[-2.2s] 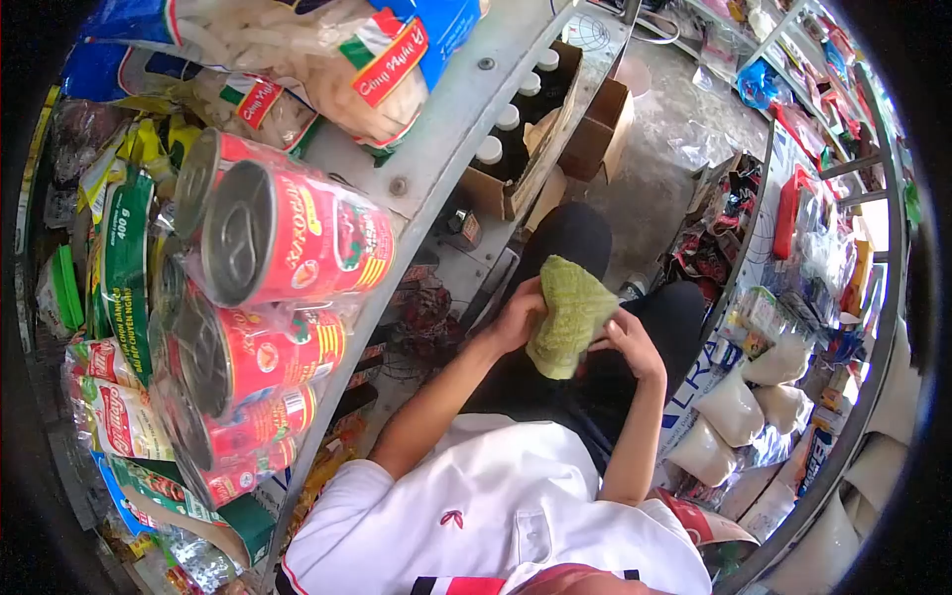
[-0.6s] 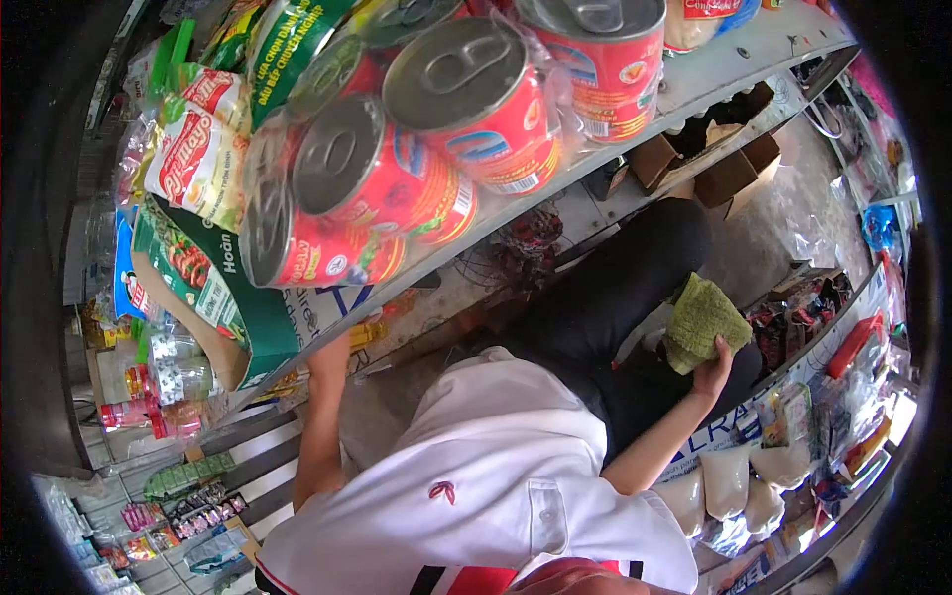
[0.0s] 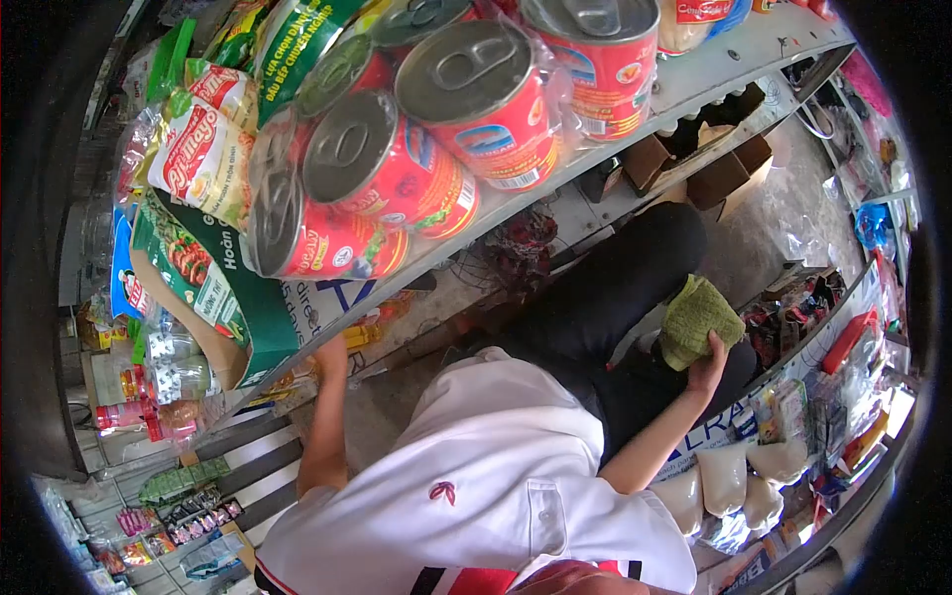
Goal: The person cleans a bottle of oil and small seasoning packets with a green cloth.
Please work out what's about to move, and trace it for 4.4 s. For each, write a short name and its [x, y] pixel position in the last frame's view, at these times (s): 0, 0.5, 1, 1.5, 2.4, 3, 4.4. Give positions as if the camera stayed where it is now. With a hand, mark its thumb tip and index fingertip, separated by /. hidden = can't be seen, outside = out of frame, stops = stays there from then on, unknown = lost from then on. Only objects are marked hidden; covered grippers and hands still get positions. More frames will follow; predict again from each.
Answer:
green cloth: [698, 321] [696, 320] [695, 325] [716, 312] [721, 265] [753, 266] [710, 291]
oil bottle with yellow cap: hidden [371, 336] [505, 316] [722, 260] [746, 215] [720, 229] [729, 278]
left hand: [327, 310]/[319, 301] [321, 323]/[312, 314] [501, 363]/[489, 347] [717, 308]/[711, 267] [792, 191]/[775, 183] [792, 206]/[779, 197] [746, 295]/[729, 267]
right hand: [713, 335]/[717, 319] [711, 333]/[719, 316] [714, 339]/[714, 322] [713, 336]/[721, 311] [665, 259]/[706, 271] [766, 241]/[751, 208] [731, 257]/[711, 218]

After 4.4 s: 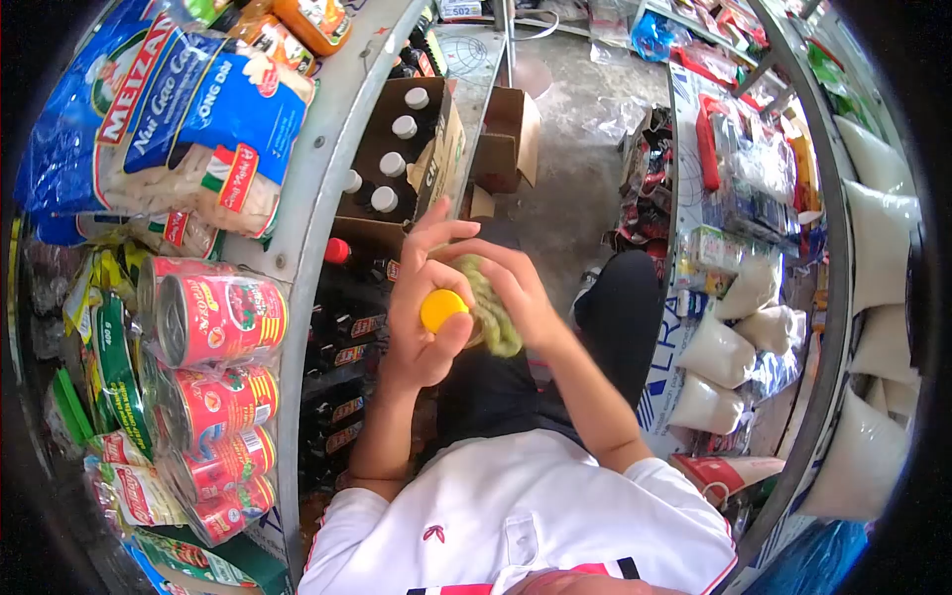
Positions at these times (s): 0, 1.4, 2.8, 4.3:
green cloth: [492, 308] [458, 327] [510, 266] [437, 294]
oil bottle with yellow cap: [458, 312] [446, 337] [438, 299] [409, 302]
left hand: [473, 317]/[464, 295] [434, 353]/[410, 318] [440, 306]/[418, 251] [416, 318]/[405, 274]
right hand: [479, 269]/[444, 254] [442, 294]/[419, 285] [460, 290]/[456, 243] [419, 329]/[396, 262]

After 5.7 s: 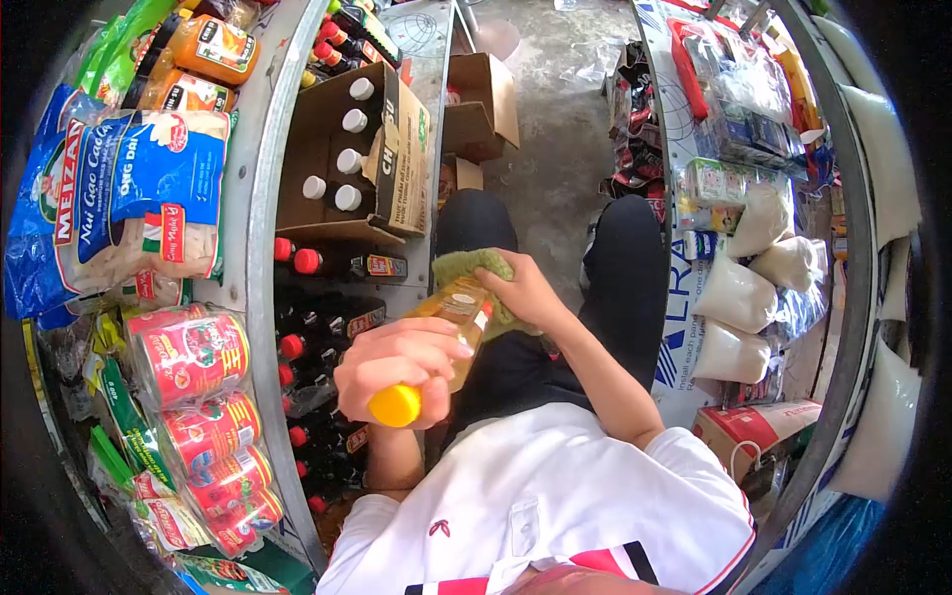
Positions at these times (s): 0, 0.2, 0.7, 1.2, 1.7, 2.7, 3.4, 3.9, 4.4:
green cloth: [479, 280] [483, 305] [497, 292] [489, 237] [467, 231] [444, 230] [452, 261] [476, 268] [463, 204]
oil bottle with yellow cap: [446, 330] [440, 334] [427, 297] [444, 286] [454, 280] [410, 274] [406, 213] [436, 210] [433, 236]
left hand: [450, 387]/[415, 364] [458, 367]/[422, 347] [377, 350]/[358, 337] [437, 264]/[426, 266] [440, 282]/[393, 212] [412, 269]/[390, 195] [384, 160]/[387, 130] [432, 152]/[447, 134] [426, 198]/[431, 150]
right hand: [476, 273]/[476, 271] [475, 274]/[463, 281] [499, 247]/[478, 255] [488, 307]/[486, 245] [488, 244]/[471, 230] [420, 313]/[419, 235] [442, 312]/[434, 298] [470, 297]/[461, 290] [471, 180]/[438, 169]

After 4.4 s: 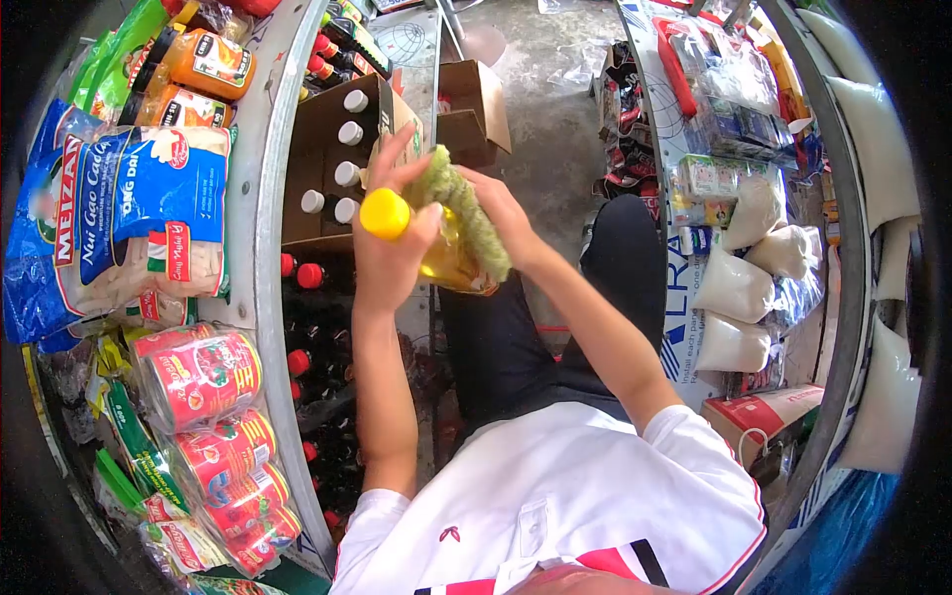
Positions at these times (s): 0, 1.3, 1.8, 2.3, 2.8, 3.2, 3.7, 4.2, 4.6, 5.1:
green cloth: [464, 213] [468, 267] [544, 242] [563, 232] stops
oil bottle with yellow cap: [439, 245] [404, 292] [413, 361] [392, 507] [384, 520] [387, 518] [383, 526] [384, 521] [365, 531] [365, 531]
left hand: [430, 208]/[433, 160] [395, 278]/[378, 256] [456, 367]/[391, 328] [424, 497]/[380, 486] [378, 513]/[355, 525] [366, 518]/[354, 525] [352, 540]/[344, 538] [356, 535]/[348, 535] [344, 528]/[330, 527] [352, 563]/[351, 564]
right hand: [472, 189]/[438, 179] [479, 277]/[463, 251] [548, 248]/[558, 230] [571, 222]/[572, 216] stops

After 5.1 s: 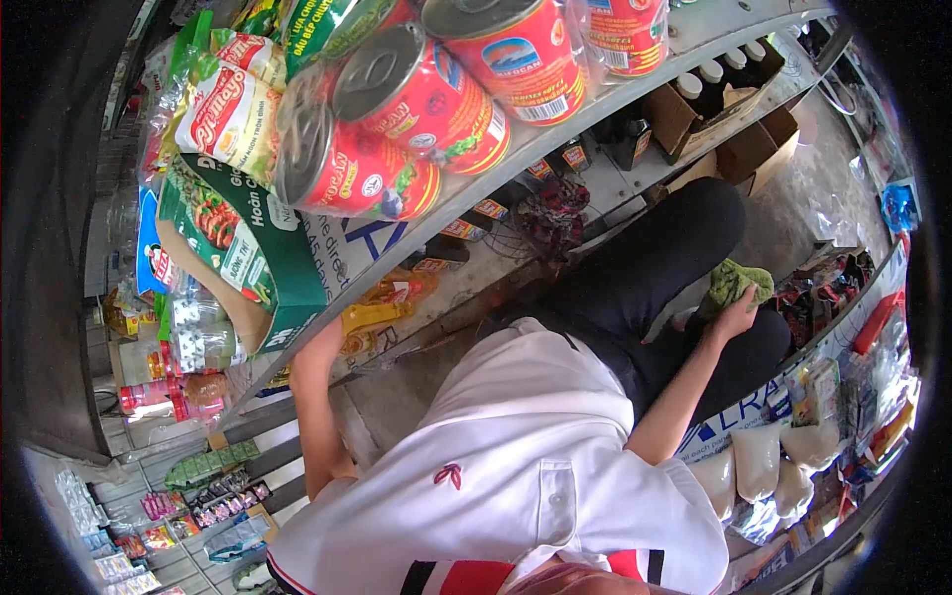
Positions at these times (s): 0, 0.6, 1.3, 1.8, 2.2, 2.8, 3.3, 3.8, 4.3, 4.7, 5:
green cloth: [739, 284] [737, 286] [737, 284] [737, 286] [742, 287] [782, 227] [731, 265] [735, 248] [747, 234] [728, 239] [743, 225]
oil bottle with yellow cap: [361, 342] [361, 343] [392, 332] [494, 278] [706, 292] [772, 225] [765, 226] [773, 223] [766, 216] [747, 210] [758, 225]
left hand: [329, 300]/[324, 300] [330, 315]/[312, 303] [357, 325]/[345, 327] [475, 319]/[477, 288] [663, 316]/[681, 305] [787, 203]/[780, 175] [770, 195]/[776, 197] [781, 191]/[789, 174] [781, 217]/[778, 186] [767, 197]/[748, 162] [770, 231]/[762, 178]
right hand: [753, 286]/[752, 284] [754, 284]/[750, 282] [753, 284]/[748, 282] [752, 285]/[747, 282] [761, 299]/[755, 278] [769, 252]/[796, 220] [697, 257]/[749, 248] [751, 243]/[740, 211] [757, 235]/[755, 197] [724, 253]/[736, 220] [761, 224]/[741, 187]

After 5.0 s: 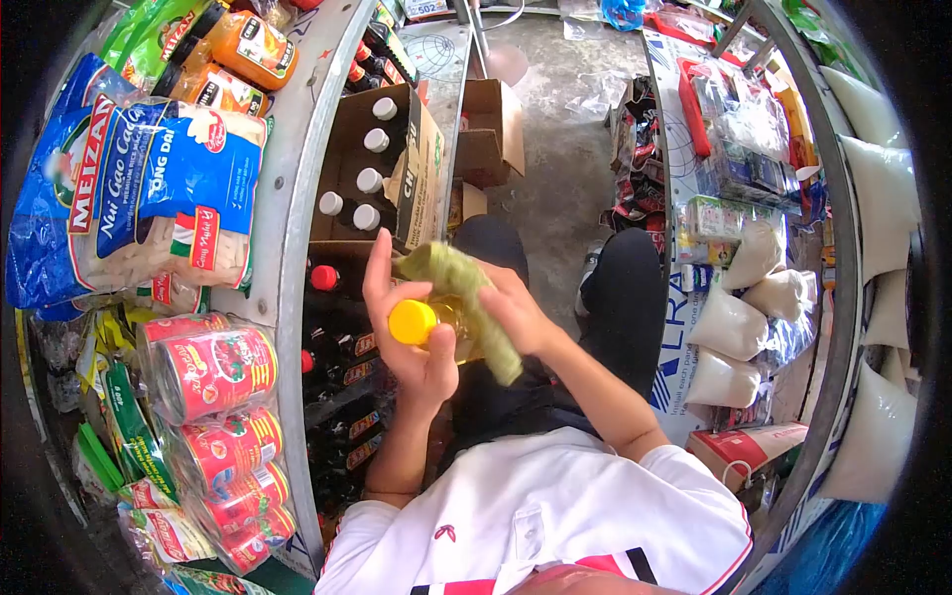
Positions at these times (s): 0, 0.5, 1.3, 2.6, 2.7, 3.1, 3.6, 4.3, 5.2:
green cloth: [467, 300] [477, 298] [504, 324] [492, 305] [486, 309] [488, 291] [494, 279] [464, 282] [496, 275]
oil bottle with yellow cap: [446, 327] [453, 327] [484, 347] [471, 334] [458, 334] [467, 328] [467, 286] [435, 307] [455, 307]
left hand: [453, 325]/[421, 281] [467, 314]/[431, 266] [507, 349]/[498, 298] [494, 356]/[461, 306] [468, 347]/[430, 297] [488, 323]/[469, 314] [478, 284]/[467, 275] [443, 307]/[442, 288] [465, 304]/[448, 285]
right hand: [474, 287]/[441, 272] [470, 279]/[436, 273] [473, 290]/[445, 297] [492, 284]/[460, 277] [487, 294]/[461, 281] [493, 266]/[466, 258] [480, 235]/[456, 243] [460, 272]/[458, 227] [604, 552]/[598, 454]

